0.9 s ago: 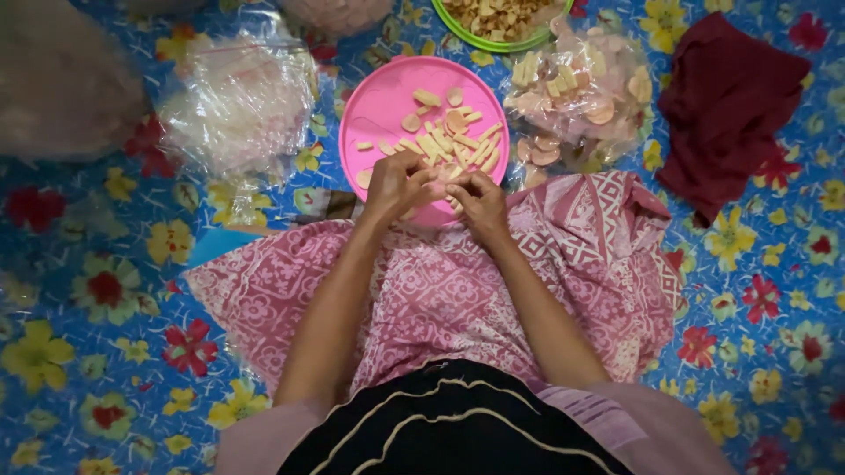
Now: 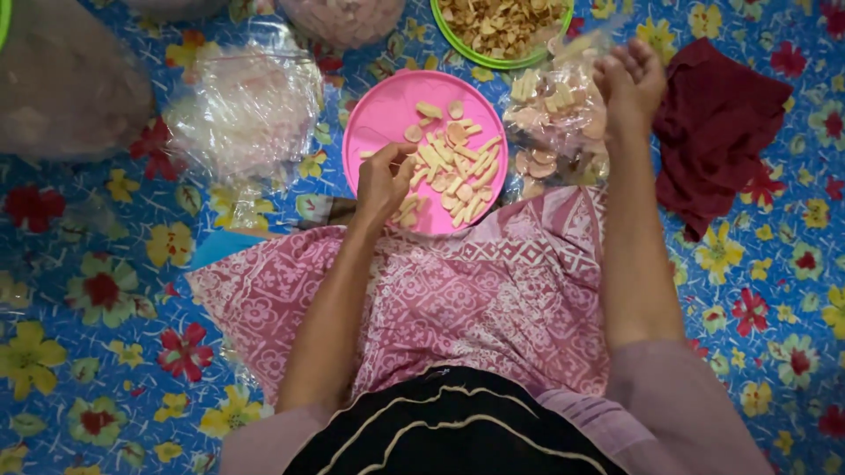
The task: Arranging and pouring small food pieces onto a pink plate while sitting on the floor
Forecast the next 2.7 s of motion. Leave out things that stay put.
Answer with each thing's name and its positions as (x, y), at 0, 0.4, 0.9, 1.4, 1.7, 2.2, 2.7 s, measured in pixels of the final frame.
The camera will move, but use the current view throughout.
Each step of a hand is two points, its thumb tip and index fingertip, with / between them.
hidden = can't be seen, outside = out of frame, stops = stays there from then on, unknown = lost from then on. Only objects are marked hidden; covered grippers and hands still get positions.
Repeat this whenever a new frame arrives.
small clear packet of snack pieces: (585, 53) (566, 68) stops
left hand: (412, 159)/(416, 149) (335, 122)/(330, 112) (245, 116)/(241, 110) (277, 139)/(264, 113) (270, 114)/(241, 94) (263, 123)/(245, 92) (286, 131)/(296, 107)
right hand: (606, 60)/(632, 40) (504, 155)/(507, 143) (472, 181)/(470, 184) stops

